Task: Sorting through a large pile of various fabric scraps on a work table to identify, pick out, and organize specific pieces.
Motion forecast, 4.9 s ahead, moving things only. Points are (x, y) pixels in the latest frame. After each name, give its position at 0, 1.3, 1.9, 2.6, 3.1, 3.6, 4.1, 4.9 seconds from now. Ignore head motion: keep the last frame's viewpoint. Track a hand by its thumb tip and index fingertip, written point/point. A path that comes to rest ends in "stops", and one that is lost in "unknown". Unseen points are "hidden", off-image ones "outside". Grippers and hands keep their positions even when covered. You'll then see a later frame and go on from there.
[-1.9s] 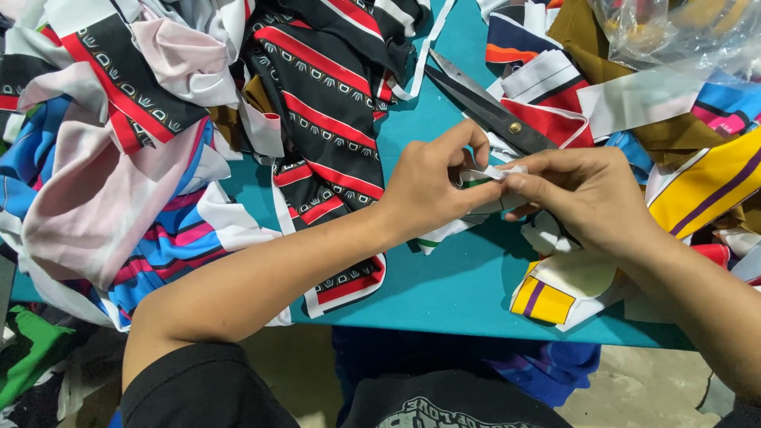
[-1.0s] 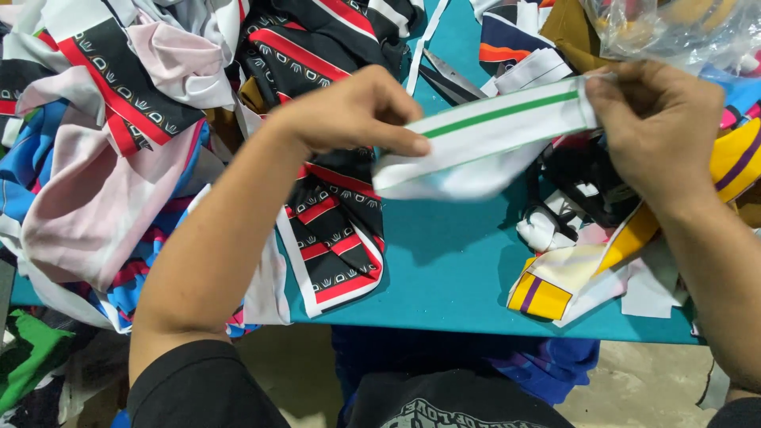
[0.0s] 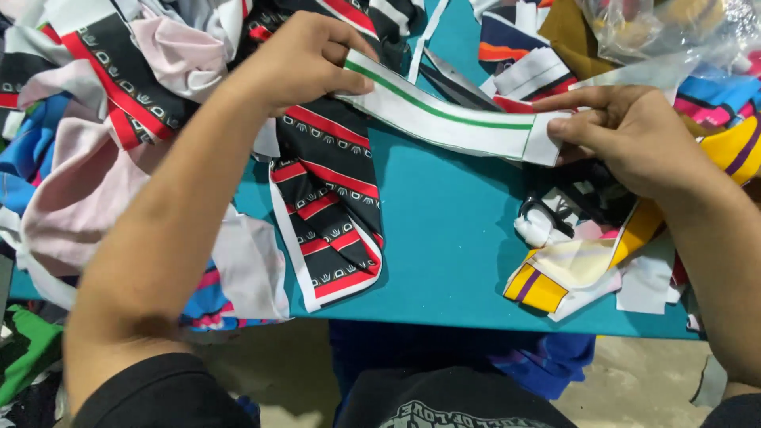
white fabric strip with green stripe: (449, 121) (437, 116) (428, 157) (507, 171) (511, 188) (492, 175) (488, 159) (479, 168)
left hand: (367, 83)/(372, 58) (342, 65)/(344, 47) (351, 109)/(357, 91) (524, 161)/(516, 128) (498, 178)/(547, 103) (519, 198)/(537, 115) (472, 154)/(478, 150) (450, 167)/(464, 159)
right hand: (553, 125)/(540, 106) (543, 145)/(532, 144) (528, 161)/(514, 164) (517, 165)/(504, 164) (511, 174)/(504, 175) (513, 180)/(509, 179) (525, 159)/(526, 144) (501, 178)/(487, 164)

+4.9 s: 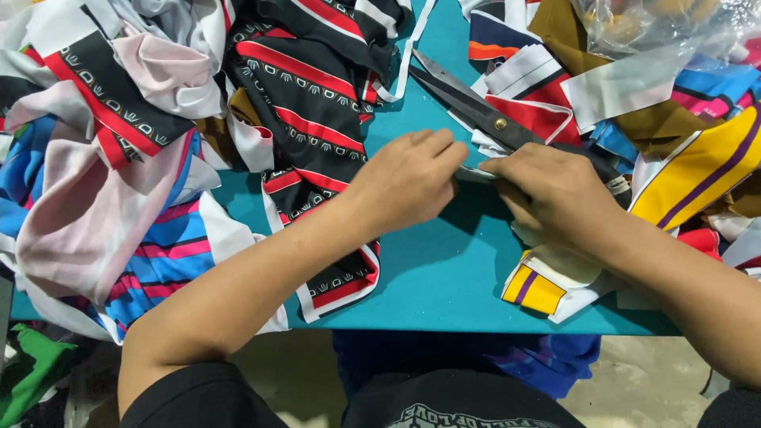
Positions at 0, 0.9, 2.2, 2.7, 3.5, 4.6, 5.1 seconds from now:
white fabric strip with green stripe: (476, 174) (481, 163) (497, 174) (483, 193) (489, 167) (484, 181) (497, 157)
left hand: (445, 174)/(459, 166) (452, 136)/(453, 132) (517, 260)/(516, 226) (478, 165)/(480, 160) (473, 178)/(477, 161) (476, 182)/(481, 168) (489, 178)/(483, 143)
right hand: (498, 183)/(483, 170) (491, 176)/(482, 177) (497, 157)/(487, 171) (493, 173)/(472, 164) (499, 180)/(492, 158) (485, 214)/(466, 191) (496, 177)/(480, 161)

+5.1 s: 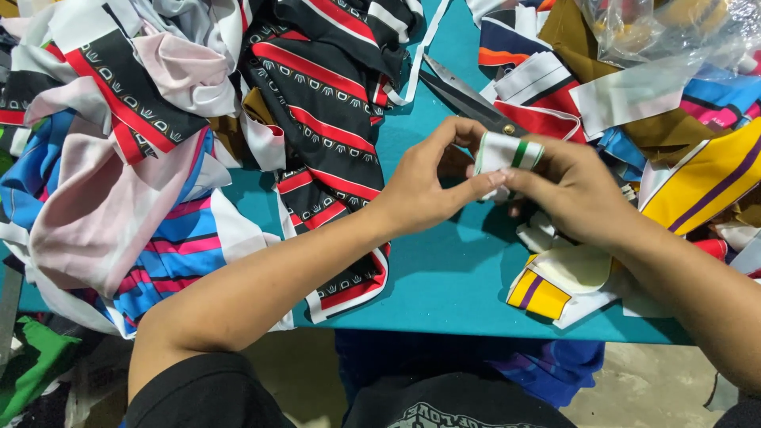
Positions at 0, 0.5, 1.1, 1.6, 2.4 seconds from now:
left hand: (498, 181)/(492, 147) (491, 183)/(484, 168) (486, 169)/(487, 161) (475, 159)/(484, 153) (480, 172)/(485, 149)
right hand: (503, 181)/(488, 165) (504, 173)/(487, 151) (513, 170)/(490, 149) (516, 168)/(485, 152) (506, 186)/(484, 136)

